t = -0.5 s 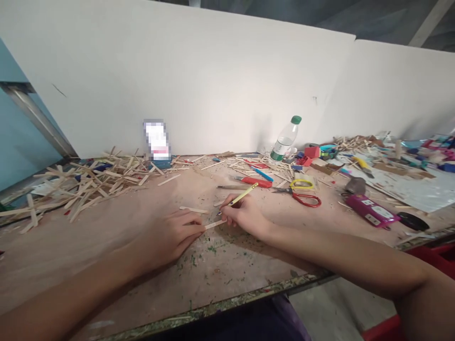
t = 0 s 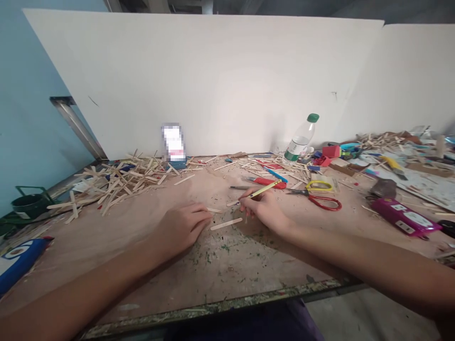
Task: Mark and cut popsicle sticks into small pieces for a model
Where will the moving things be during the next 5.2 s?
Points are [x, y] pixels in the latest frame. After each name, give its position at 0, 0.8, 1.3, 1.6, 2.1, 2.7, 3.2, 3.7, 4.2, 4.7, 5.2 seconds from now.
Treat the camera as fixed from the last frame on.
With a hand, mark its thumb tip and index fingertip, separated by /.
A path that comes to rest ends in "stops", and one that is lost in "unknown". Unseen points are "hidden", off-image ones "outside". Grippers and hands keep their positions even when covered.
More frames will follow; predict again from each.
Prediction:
yellow pencil: [259, 192] [258, 194] [259, 198] [257, 201] [254, 203] [252, 203] [251, 203] [251, 202] [251, 201] [218, 157] [235, 155]
wooden popsicle stick: [227, 224] [235, 211] [232, 207] stops
wooden popsicle stick: [212, 210] [215, 214] [224, 223] stops
left hand: [210, 218]/[213, 222] [212, 219]/[216, 224] [214, 228]/[220, 230] [214, 228]/[215, 233] [212, 229]/[221, 233] [211, 232]/[222, 236] [217, 258]/[231, 267] [218, 235]/[217, 243] [214, 221]/[213, 231] [305, 235]/[315, 203] [277, 218]/[300, 203]
right hand: [241, 201]/[241, 203] [241, 198]/[238, 205] [236, 200]/[232, 203] [233, 207]/[232, 208] [233, 218]/[233, 217] [233, 219]/[232, 218] [232, 218]/[232, 218] [232, 218]/[231, 218] [232, 216]/[232, 217] [197, 177]/[198, 181] [221, 174]/[225, 178]

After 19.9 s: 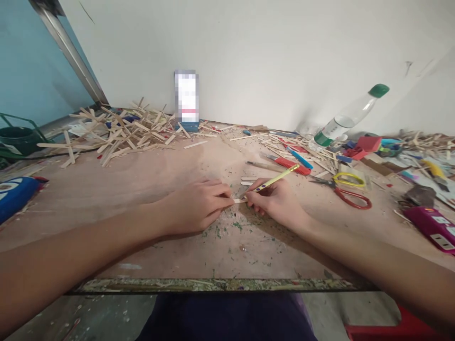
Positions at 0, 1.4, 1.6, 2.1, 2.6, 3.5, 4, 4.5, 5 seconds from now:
yellow pencil: [274, 180] [273, 181] [273, 181] [272, 182] [272, 182] [275, 179] [289, 170] [282, 182] [283, 178]
wooden popsicle stick: [239, 201] [239, 202] [239, 202] [239, 202] [239, 202] [250, 200] [284, 205] [247, 184] [250, 184]
left hand: [224, 206]/[234, 209] [223, 207]/[234, 208] [223, 207]/[234, 208] [222, 207]/[234, 208] [223, 207]/[235, 207] [224, 207]/[236, 210] [230, 206]/[238, 210] [219, 187]/[215, 193] [223, 192]/[224, 195]
right hand: [246, 197]/[248, 198] [247, 199]/[248, 200] [247, 199]/[249, 199] [248, 200]/[248, 199] [247, 200]/[248, 199] [250, 198]/[252, 198] [276, 174]/[264, 172] [270, 178]/[259, 171] [284, 179]/[280, 180]

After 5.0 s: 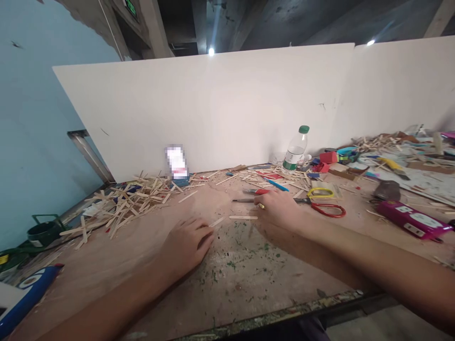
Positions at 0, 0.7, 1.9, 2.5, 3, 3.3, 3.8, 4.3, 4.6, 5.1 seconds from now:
yellow pencil: [260, 206] [264, 210] [267, 232] [261, 228] [257, 216] [258, 217] [254, 214] [261, 204] [263, 198] [262, 194]
wooden popsicle stick: [243, 218] hidden [238, 248] [243, 245] stops
left hand: [211, 232]/[214, 235] [210, 230]/[211, 234] [219, 243]/[225, 242] [225, 257]/[234, 252] [223, 258]/[231, 256] [224, 256]/[233, 254] [224, 258]/[232, 257] stops
right hand: [260, 207]/[260, 208] [270, 206]/[266, 209] [247, 243]/[241, 245] [239, 229]/[230, 228] [237, 227]/[234, 229] [237, 231]/[235, 231] [241, 238]/[242, 238] [241, 220]/[244, 219] [249, 208]/[247, 209] [256, 207]/[260, 213]

